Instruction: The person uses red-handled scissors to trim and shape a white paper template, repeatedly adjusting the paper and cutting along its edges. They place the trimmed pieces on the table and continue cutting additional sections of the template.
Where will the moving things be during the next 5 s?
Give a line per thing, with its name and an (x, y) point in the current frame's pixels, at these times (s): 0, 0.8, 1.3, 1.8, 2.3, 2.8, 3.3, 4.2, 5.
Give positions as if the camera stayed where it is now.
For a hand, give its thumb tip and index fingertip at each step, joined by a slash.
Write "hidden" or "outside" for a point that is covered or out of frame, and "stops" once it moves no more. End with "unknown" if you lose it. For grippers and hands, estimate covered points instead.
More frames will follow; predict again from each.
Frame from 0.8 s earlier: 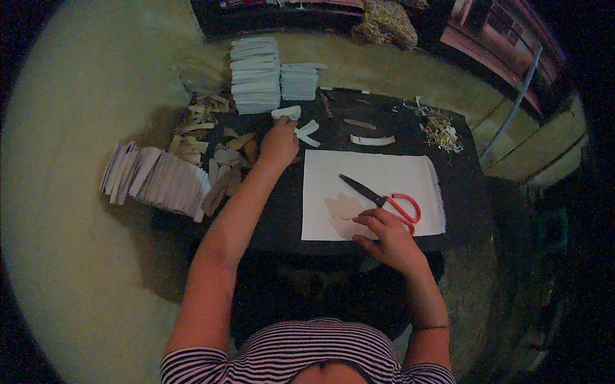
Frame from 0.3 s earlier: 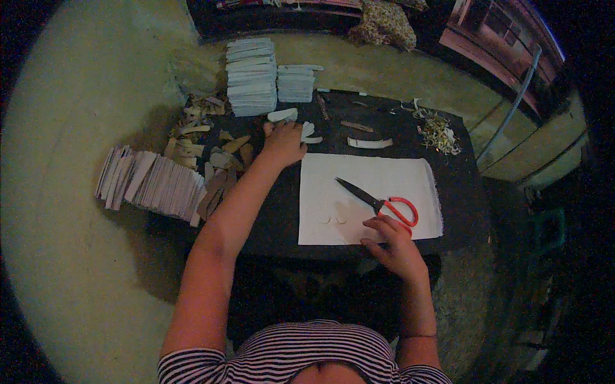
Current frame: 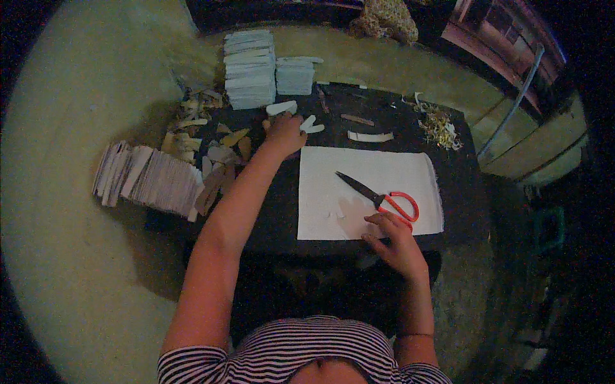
red-handled scissors: (381, 200) (380, 199) (380, 200) (380, 200) (369, 200) (261, 205) (266, 195) stops
large white paper sheet: (368, 192) (368, 192) (368, 192) (368, 192) (368, 192) (368, 192) (368, 192) (372, 194) (405, 192)
left hand: (303, 136)/(298, 124) (318, 236)/(310, 207) (341, 257)/(328, 214) (349, 249)/(333, 205) (300, 215)/(286, 189) (280, 237)/(275, 232) (291, 240)/(285, 233) (308, 221)/(303, 207) (345, 196)/(343, 180)
right hand: (369, 239)/(373, 220) (373, 220)/(369, 206) (384, 214)/(393, 197) (386, 211)/(392, 198) (377, 214)/(379, 199) (274, 215)/(265, 197) (320, 190)/(319, 171) (425, 205)/(435, 191) (452, 215)/(451, 206)

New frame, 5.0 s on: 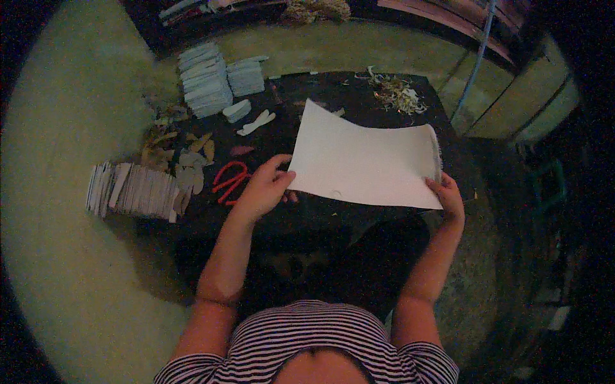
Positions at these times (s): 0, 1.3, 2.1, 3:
large white paper sheet: (365, 163) (421, 100) (357, 142) (357, 142)
left hand: (296, 174)/(295, 161) (358, 96)/(353, 96) (339, 198)/(344, 207) (319, 181)/(313, 175)
right hand: (428, 180)/(427, 172) (467, 144)/(468, 141) (382, 186)/(377, 172) (428, 103)/(429, 91)

